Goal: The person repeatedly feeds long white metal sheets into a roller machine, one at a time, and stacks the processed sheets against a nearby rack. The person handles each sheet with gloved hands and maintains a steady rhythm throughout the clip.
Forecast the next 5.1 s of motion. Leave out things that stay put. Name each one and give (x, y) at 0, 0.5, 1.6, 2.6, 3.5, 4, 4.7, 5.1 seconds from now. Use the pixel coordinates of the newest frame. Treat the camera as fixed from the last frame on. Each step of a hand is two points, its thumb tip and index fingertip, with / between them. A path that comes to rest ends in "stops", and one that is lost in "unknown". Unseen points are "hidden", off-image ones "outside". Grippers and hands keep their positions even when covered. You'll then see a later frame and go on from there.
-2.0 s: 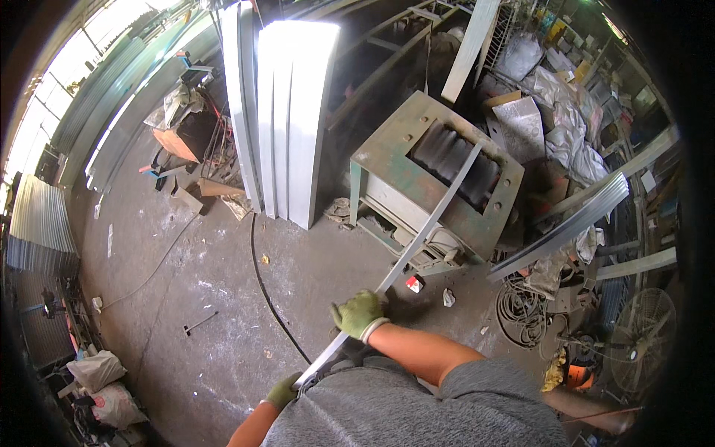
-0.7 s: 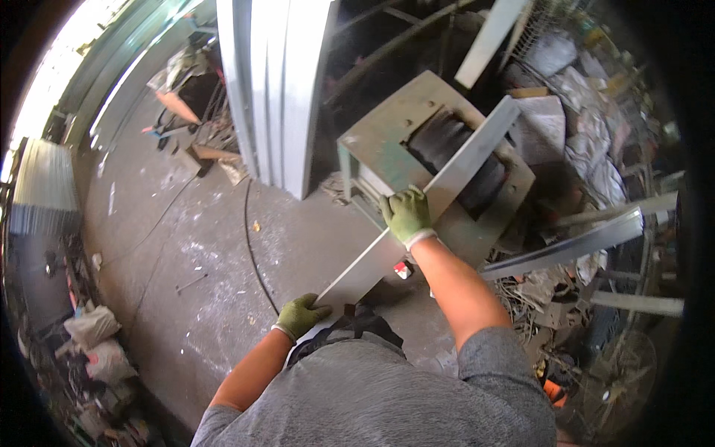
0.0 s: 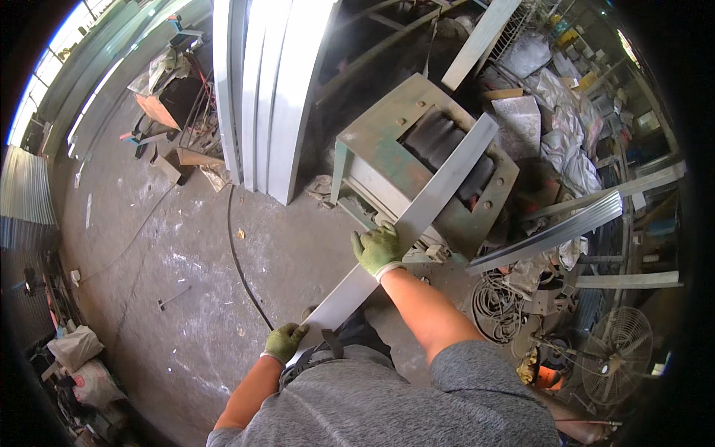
long silver-white metal strip: (393, 244) (366, 279) (365, 259) (351, 250) (283, 119) (248, 95) (266, 88) (278, 77)
left hand: (307, 327)/(301, 333) (269, 367)/(267, 369) (250, 371)/(247, 373) (243, 336)/(228, 316) (308, 163)/(262, 112) (265, 109)/(230, 85) (277, 100)/(254, 80) (286, 94)/(264, 77)
right hand: (354, 233)/(365, 244) (308, 291)/(319, 295) (290, 313)/(292, 306) (330, 264)/(328, 257) (387, 262)/(388, 255) (433, 309)/(433, 306) (402, 307)/(402, 308) (398, 296)/(398, 298)

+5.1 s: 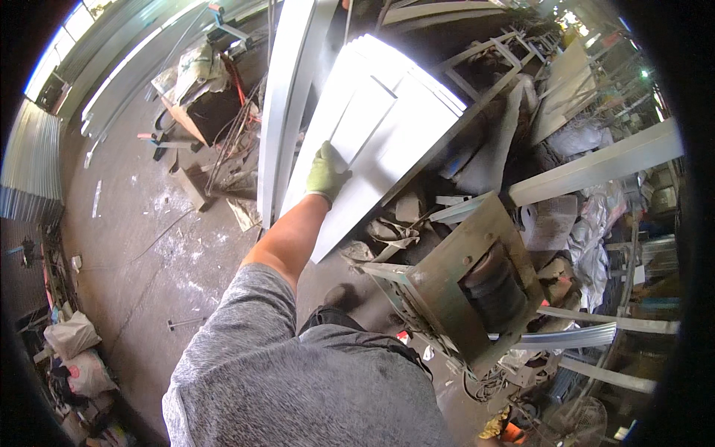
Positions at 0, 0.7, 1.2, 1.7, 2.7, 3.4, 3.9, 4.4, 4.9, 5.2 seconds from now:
long silver-white metal strip: (341, 145) (340, 132) (326, 145) (313, 170) stops
long silver-white metal strip: hidden hidden hidden hidden hidden (563, 332) (568, 327) (554, 358) (527, 392) (481, 369)
left hand: (348, 173)/(325, 142) (347, 159)/(330, 140) (338, 212)/(322, 193) (290, 306)/(285, 300) (354, 317)/(345, 306) (346, 365)/(333, 363) (350, 381)/(339, 383) (348, 379)/(335, 371) (379, 392)/(380, 367) (340, 385)/(341, 372)
right hand: (410, 381)/(409, 379) (409, 380)/(409, 378) (401, 388)/(401, 383) (383, 387)/(385, 383) (446, 397)/(449, 399) (559, 328)/(563, 342) (564, 323)/(568, 333) (544, 359)/(556, 359) (541, 393)/(547, 380) (537, 376)/(537, 355)

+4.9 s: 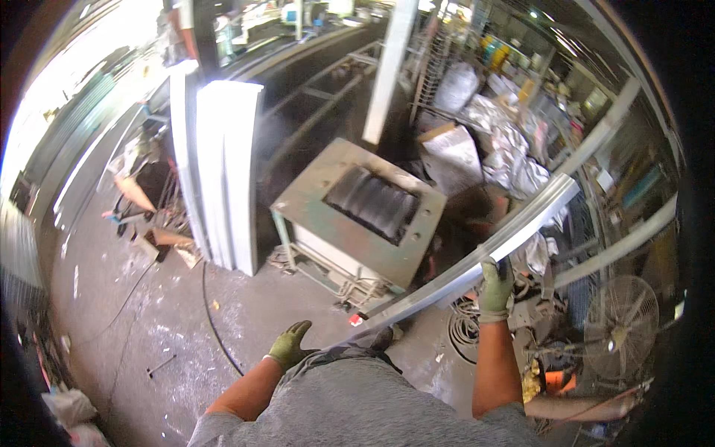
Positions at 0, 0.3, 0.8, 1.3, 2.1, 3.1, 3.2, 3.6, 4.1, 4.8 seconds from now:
long silver-white metal strip: (469, 270) (382, 262) (338, 264) (340, 258) (324, 291) (344, 254) (348, 246) (382, 174) (399, 157) (343, 255)
left hand: (317, 351)/(308, 323) (274, 351)/(270, 336) (255, 372)/(246, 355) (240, 406)/(234, 401) (236, 413)/(233, 408) (266, 367)/(263, 367) (273, 355)/(269, 357) (335, 259)/(325, 261) (349, 233)/(342, 236) (264, 375)/(259, 375)
right hand: (486, 260)/(487, 246) (434, 223)/(427, 211) (334, 252)/(335, 253) (347, 235)/(344, 242) (330, 271)/(333, 269) (349, 247)/(341, 258) (350, 253)/(339, 264) (386, 345)/(385, 353) (396, 353)/(395, 358) (334, 315)/(337, 310)

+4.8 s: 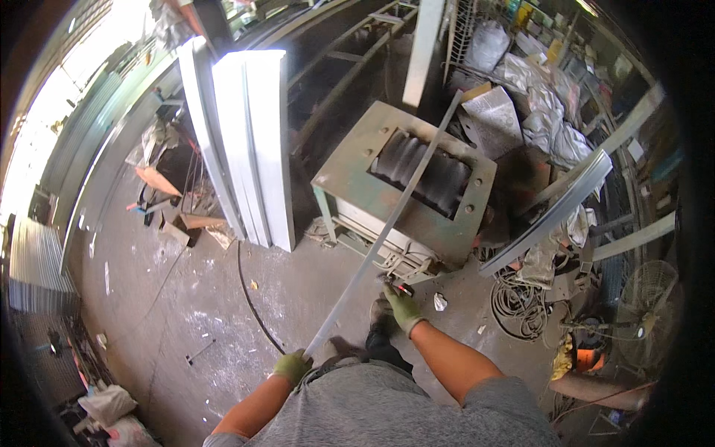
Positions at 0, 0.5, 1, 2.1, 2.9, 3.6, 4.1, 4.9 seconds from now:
long silver-white metal strip: (389, 227) (356, 302) (378, 257) (390, 258) (371, 289) (389, 238) (435, 149) (440, 148)
left hand: (310, 359)/(305, 359) (267, 427)/(264, 424) (317, 369)/(311, 358) (327, 344)/(320, 356) (286, 406)/(287, 410) (325, 345)/(313, 347) (396, 235)/(379, 241) (409, 219)/(394, 224)
right hand: (382, 293)/(385, 287) (333, 324)/(341, 316) (390, 207)/(405, 195) (400, 206)/(410, 192) (345, 306)/(360, 287) (384, 224)/(397, 204) (404, 206)/(410, 190) (418, 173)/(426, 163)

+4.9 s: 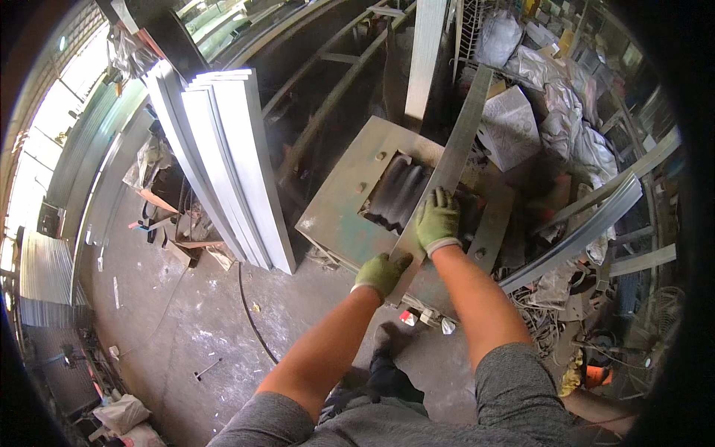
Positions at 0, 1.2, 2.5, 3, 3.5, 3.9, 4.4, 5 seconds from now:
long silver-white metal strip: (449, 173) (445, 176) (428, 225) (394, 288) (373, 329) (368, 332) (364, 322) (381, 282)
left hand: (410, 261)/(395, 262) (405, 263)/(387, 267) (383, 322)/(366, 325) (344, 375)/(338, 371) (306, 410)/(304, 415) (282, 430)/(284, 431) (278, 420)/(282, 425) (305, 411)/(304, 393)
right hand: (422, 204)/(432, 190) (420, 210)/(430, 195) (411, 215)/(413, 206) (372, 287)/(376, 275) (330, 356)/(338, 342) (307, 399)/(307, 383) (322, 377)/(321, 366) (331, 312)/(352, 314)

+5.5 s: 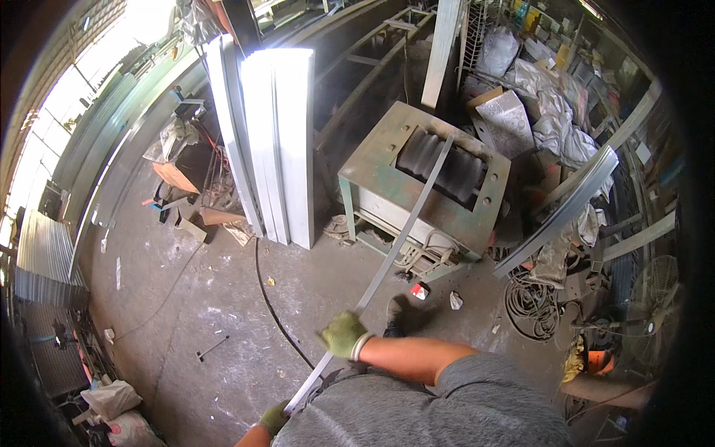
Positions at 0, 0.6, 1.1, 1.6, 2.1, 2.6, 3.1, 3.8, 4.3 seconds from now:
long silver-white metal strip: (382, 272) (391, 256) (440, 164) (463, 115) (448, 150) (404, 252) (387, 281) (426, 219) (421, 232)
left hand: (295, 415)/(295, 402) (302, 390)/(299, 380) (382, 272)/(375, 273) (417, 198)/(413, 199) (393, 255)/(384, 258) (321, 383)/(318, 378) (299, 417)/(296, 407) (359, 327)/(346, 331) (349, 330)/(345, 338)
right hand: (315, 337)/(332, 340) (334, 303)/(344, 302) (427, 274)/(433, 262) (468, 324)/(467, 326) (483, 291)/(484, 289) (405, 265)/(409, 249) (365, 317)/(367, 305) (414, 188)/(419, 189) (411, 198)/(416, 198)

